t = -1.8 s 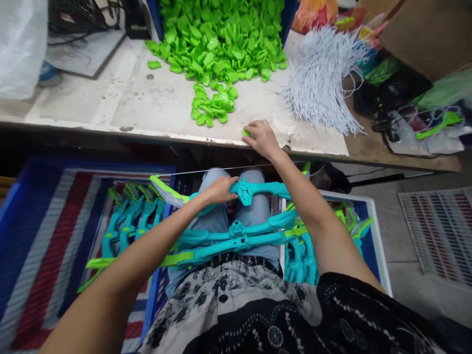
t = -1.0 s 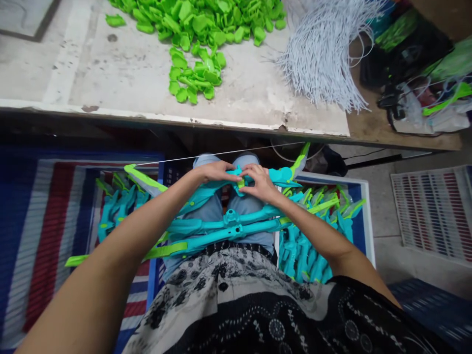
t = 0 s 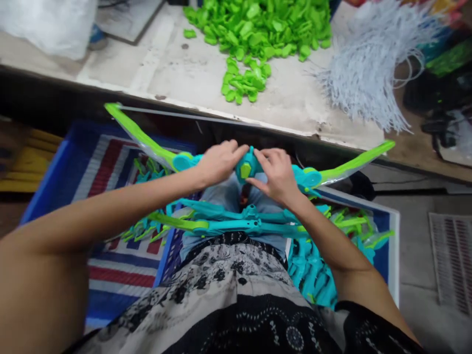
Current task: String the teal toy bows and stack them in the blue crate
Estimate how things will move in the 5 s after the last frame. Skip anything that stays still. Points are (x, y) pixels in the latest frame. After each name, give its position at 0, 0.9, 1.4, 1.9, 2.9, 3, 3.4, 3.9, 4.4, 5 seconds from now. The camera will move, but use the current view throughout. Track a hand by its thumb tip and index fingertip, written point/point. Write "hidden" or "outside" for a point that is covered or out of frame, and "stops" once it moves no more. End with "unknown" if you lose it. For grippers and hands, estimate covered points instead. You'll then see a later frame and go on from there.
teal toy bow with green tips: (248, 167) hidden hidden (164, 190) stops
teal toy bow with green tips: (249, 212) (250, 208) (252, 203) (254, 179) (262, 166) (262, 167) (268, 171) (270, 161) (271, 161) (269, 167)
small green plastic cap: (246, 170) hidden hidden (153, 197) hidden hidden hidden hidden hidden hidden
small green plastic cap: hidden hidden hidden hidden (274, 112) (275, 111) (277, 112) (267, 165) (269, 166) hidden
right hand: (248, 180)/(251, 154) (227, 201)/(234, 205) (227, 196)/(236, 197) (243, 164)/(249, 170) (280, 99)/(280, 103) (278, 100)/(279, 100) (273, 110)/(275, 110) (268, 172)/(263, 166) (268, 171)/(270, 161) (280, 150)/(274, 146)

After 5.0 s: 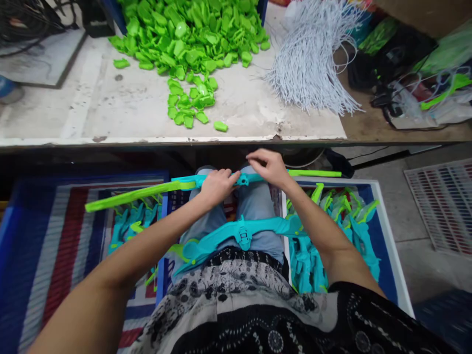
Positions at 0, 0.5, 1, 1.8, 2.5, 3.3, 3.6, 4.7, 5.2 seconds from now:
teal toy bow with green tips: (243, 179) (235, 184) stops
teal toy bow with green tips: (243, 233) (243, 233) (243, 233) (243, 233) (242, 232) (237, 224) (239, 223) (239, 220) (241, 229)
small green plastic cap: (221, 126) (227, 127) (228, 153) (239, 186) stops
small green plastic cap: hidden hidden hidden hidden hidden (237, 127) (238, 128) (240, 224) hidden
left hand: (236, 185)/(239, 174) (236, 194)/(231, 172) (237, 174)/(235, 180) (242, 181)/(239, 178) (242, 240)/(243, 220) (238, 224)/(238, 224) (239, 230)/(239, 222) (241, 221)/(235, 218) (239, 235)/(241, 223)
right hand: (246, 162)/(240, 158) (226, 125)/(223, 121) (227, 159)/(226, 148) (238, 192)/(238, 173) (199, 119)/(199, 118) (231, 128)/(237, 129) (233, 128)/(236, 127) (239, 229)/(239, 207) (243, 221)/(239, 209)

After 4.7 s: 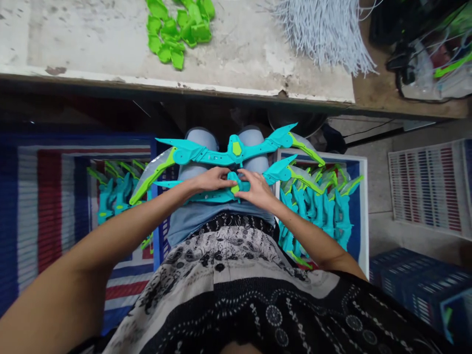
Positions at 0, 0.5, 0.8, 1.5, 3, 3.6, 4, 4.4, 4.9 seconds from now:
teal toy bow with green tips: (235, 185) (236, 193) (232, 196) (230, 197) (233, 196) (231, 195) (230, 195) (230, 197) (224, 188)
small green plastic cap: hidden hidden hidden (234, 71) (233, 201) (231, 201) (229, 202) (229, 198) (223, 191)
left hand: (237, 185)/(230, 184) (235, 199)/(237, 188) (230, 212)/(238, 198) (232, 204)/(231, 180) (236, 199)/(237, 184) (236, 201)/(237, 190) (234, 201)/(234, 193) (230, 202)/(229, 187) (226, 194)/(221, 178)
right hand: (234, 194)/(235, 173) (240, 183)/(236, 173) (206, 79)/(210, 83) (238, 63)/(240, 67) (231, 207)/(233, 184) (228, 207)/(233, 186) (227, 207)/(231, 185) (232, 198)/(233, 183) (335, 62)/(334, 58)

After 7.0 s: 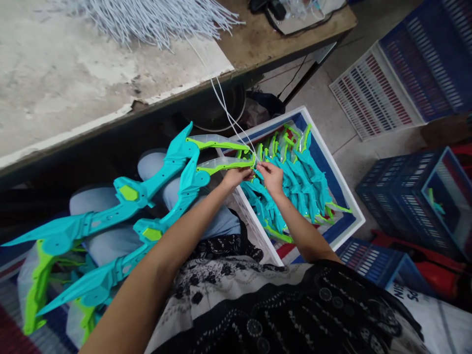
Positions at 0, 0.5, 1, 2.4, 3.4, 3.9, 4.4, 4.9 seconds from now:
teal toy bow with green tips: (131, 195) (131, 195) (131, 195) (123, 196) (125, 195) (19, 255) (88, 219) (72, 232)
teal toy bow with green tips: (151, 233) (151, 236) (154, 240) (154, 240) (154, 240) (169, 248) (164, 249) (164, 249)
small green plastic cap: (129, 193) (129, 193) (129, 193) (122, 194) (124, 192) (14, 251) (85, 216) hidden
small green plastic cap: (152, 234) (151, 238) (153, 242) (153, 242) (153, 242) (170, 245) (163, 250) (163, 250)
white bow string: (229, 118) (227, 212) (142, 311) stops
white bow string: (223, 98) (238, 118) (226, 120) (186, 102) (142, 194) (68, 246) (91, 277) (8, 298)
left hand: (255, 170)/(253, 170) (197, 245)/(189, 261) (121, 311)/(131, 296) (242, 157)/(245, 158) unknown
right hand: (257, 165)/(255, 164) (258, 171)/(257, 171) (262, 161)/(263, 160) (243, 154)/(239, 151) (244, 156)/(245, 136) (188, 247)/(165, 233) (110, 229)/(75, 220) (99, 222)/(83, 214)

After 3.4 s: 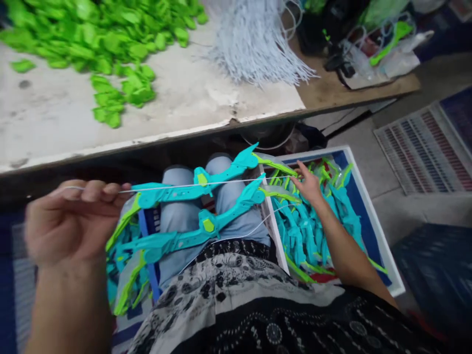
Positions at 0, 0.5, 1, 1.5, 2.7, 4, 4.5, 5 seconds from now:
teal toy bow with green tips: (202, 181) (168, 200) (183, 189) (181, 192) (186, 189) (133, 229) (159, 218) (139, 227)
teal toy bow with green tips: (208, 224) (213, 235) (209, 235) stops
small green plastic cap: (202, 179) (167, 196) (183, 187) hidden hidden hidden hidden hidden
small green plastic cap: (208, 225) (214, 234) (209, 236) stops
white bow string: (199, 184) (202, 199) (207, 224) (152, 221) (155, 219) (144, 231) (152, 220) (138, 223)
right hand: (291, 176)/(296, 160) (226, 241)/(212, 222) (176, 203)/(159, 189) (178, 195)/(166, 187) (177, 196)/(165, 188) outside/(7, 227) outside/(2, 187) outside

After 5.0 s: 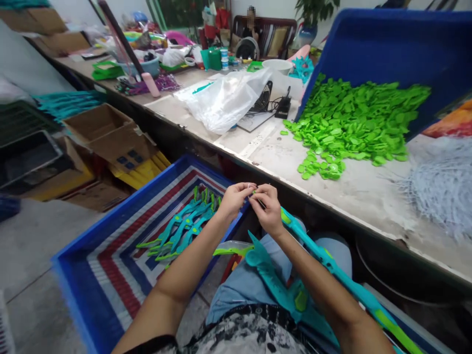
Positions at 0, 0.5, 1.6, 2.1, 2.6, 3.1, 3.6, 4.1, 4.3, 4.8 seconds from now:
teal toy bow with green tips: (325, 259) (322, 265) (329, 264) (329, 274) (332, 266) (328, 271) stops
teal toy bow with green tips: (299, 300) (299, 300) (299, 300) (299, 300) (299, 300) (306, 302) (310, 314) (314, 340) (312, 340) (317, 337)
small green plastic cap: (300, 302) (300, 302) (300, 302) (300, 302) (300, 302) (310, 301) (312, 309) hidden hidden hidden
white bow string: hidden hidden hidden hidden hidden (300, 337) (279, 347) outside outside (264, 336)
white bow string: (317, 252) (318, 259) (327, 260) (326, 268) (253, 218) (253, 229) stops
left hand: (256, 187)/(256, 188) (255, 191)/(253, 194) (260, 195)/(256, 195) (260, 201)/(259, 202) (239, 244)/(240, 249) (244, 302)/(242, 298) (242, 317)/(238, 319) (264, 306)/(270, 314) (271, 320)/(271, 321) (229, 233)/(229, 236)
right hand: (251, 202)/(249, 204) (255, 194)/(253, 193) (258, 191)/(257, 194) (261, 197)/(260, 200) (251, 218)/(249, 219) (243, 245)/(234, 229) (243, 248)/(238, 232) (240, 263)/(235, 243) (241, 264)/(234, 243) (247, 256)/(239, 237)

